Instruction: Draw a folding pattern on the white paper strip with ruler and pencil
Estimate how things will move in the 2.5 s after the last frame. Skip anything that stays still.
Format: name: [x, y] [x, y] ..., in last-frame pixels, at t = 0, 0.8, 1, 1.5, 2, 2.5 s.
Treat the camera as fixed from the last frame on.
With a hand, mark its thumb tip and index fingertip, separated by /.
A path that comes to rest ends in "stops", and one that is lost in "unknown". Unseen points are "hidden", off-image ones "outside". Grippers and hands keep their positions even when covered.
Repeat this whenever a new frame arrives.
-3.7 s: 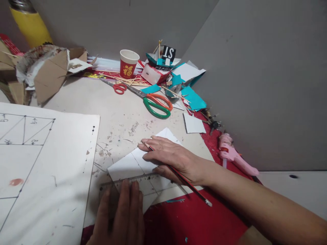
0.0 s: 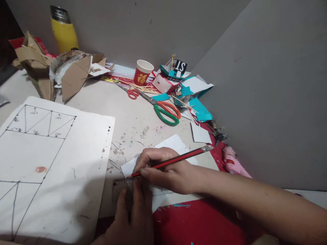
red and black pencil: [173, 161] [170, 158] [169, 155] [169, 151] [174, 152] [188, 151]
right hand: [141, 173]/[142, 179] [140, 172]/[143, 178] [141, 171]/[146, 177] [145, 170]/[147, 173] [149, 171]/[153, 173] [159, 170]/[161, 173]

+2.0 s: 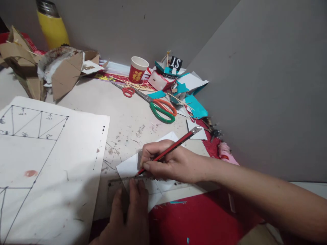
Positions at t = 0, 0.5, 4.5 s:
clear plastic ruler: [148, 186] [148, 186] [192, 171]
red and black pencil: [169, 150] [182, 149] [248, 207]
left hand: [140, 216]/[143, 192] [140, 213]/[144, 193] [131, 165]/[146, 163]
right hand: [144, 170]/[148, 172] [154, 169]/[156, 172] [213, 185]/[209, 168]

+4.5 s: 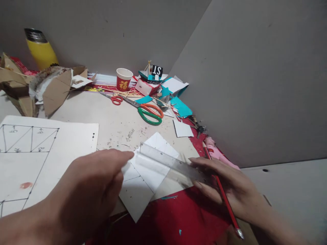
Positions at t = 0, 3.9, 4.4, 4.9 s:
clear plastic ruler: [174, 167] [145, 181] stops
red and black pencil: [223, 192] [183, 188] [184, 190] [186, 192]
right hand: [196, 178]/[190, 163] [167, 183]/[158, 174] [167, 186]/[159, 175] [170, 185]/[162, 177]

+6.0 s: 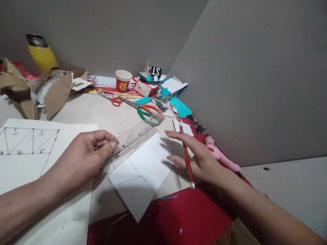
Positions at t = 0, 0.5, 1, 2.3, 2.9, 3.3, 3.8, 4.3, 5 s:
white paper strip: [144, 171] [142, 172] [142, 165] [142, 162] [144, 176] [128, 115] [121, 113] [121, 113] [137, 179]
clear plastic ruler: [131, 142] [131, 146] [125, 134] [176, 169] [191, 181] [184, 170] [177, 156] [177, 153] [204, 151]
red and black pencil: [187, 156] [178, 180] [176, 180] [240, 141] [236, 141] [249, 143] [256, 144] [257, 143] [276, 141]
left hand: [124, 145]/[119, 151] [129, 153]/[121, 150] [124, 147]/[114, 144] [122, 168]/[118, 146] [132, 159]/[119, 169] [119, 138]/[112, 131] [116, 139]/[113, 121] [115, 142]/[114, 122] [121, 142]/[113, 142]
right hand: [168, 157]/[166, 136] [161, 185]/[157, 157] [159, 181]/[158, 156] [199, 122]/[194, 123] [200, 124]/[194, 124] [216, 119]/[201, 120] [229, 118]/[203, 118] [229, 117]/[205, 117] [256, 114]/[242, 116]

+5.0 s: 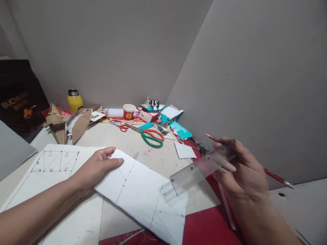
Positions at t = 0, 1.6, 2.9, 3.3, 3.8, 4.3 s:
white paper strip: [142, 194] [145, 203] stops
clear plastic ruler: [199, 171] [163, 178] [161, 184] [158, 183] stops
red and black pencil: [250, 162] [209, 205] [174, 172] [169, 172] [164, 172] [164, 173]
left hand: [129, 161]/[123, 162] [134, 177]/[132, 182] [123, 187]/[123, 200] [123, 162]/[123, 167] [124, 160]/[123, 159] [121, 164]/[131, 161]
right hand: [230, 140]/[222, 141] [183, 221]/[178, 200] [152, 165]/[145, 160] [150, 165]/[141, 161] [148, 165]/[140, 162] [147, 166]/[139, 163]

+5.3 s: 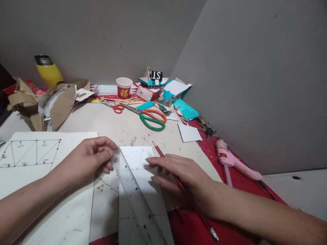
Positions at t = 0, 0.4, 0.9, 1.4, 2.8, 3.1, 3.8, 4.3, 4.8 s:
clear plastic ruler: [137, 201] [139, 199] [142, 197] [143, 193] [147, 179] stops
red and black pencil: [184, 191] [173, 190] [173, 190] [175, 189] [177, 192] [173, 192] [174, 191] stops
right hand: [155, 181]/[145, 167] [156, 189]/[145, 163] [157, 187]/[146, 163] [157, 189]/[146, 164] [165, 184]/[150, 175] [162, 184]/[148, 174] [163, 182]/[148, 172] [164, 181]/[149, 171] [167, 180]/[150, 172]

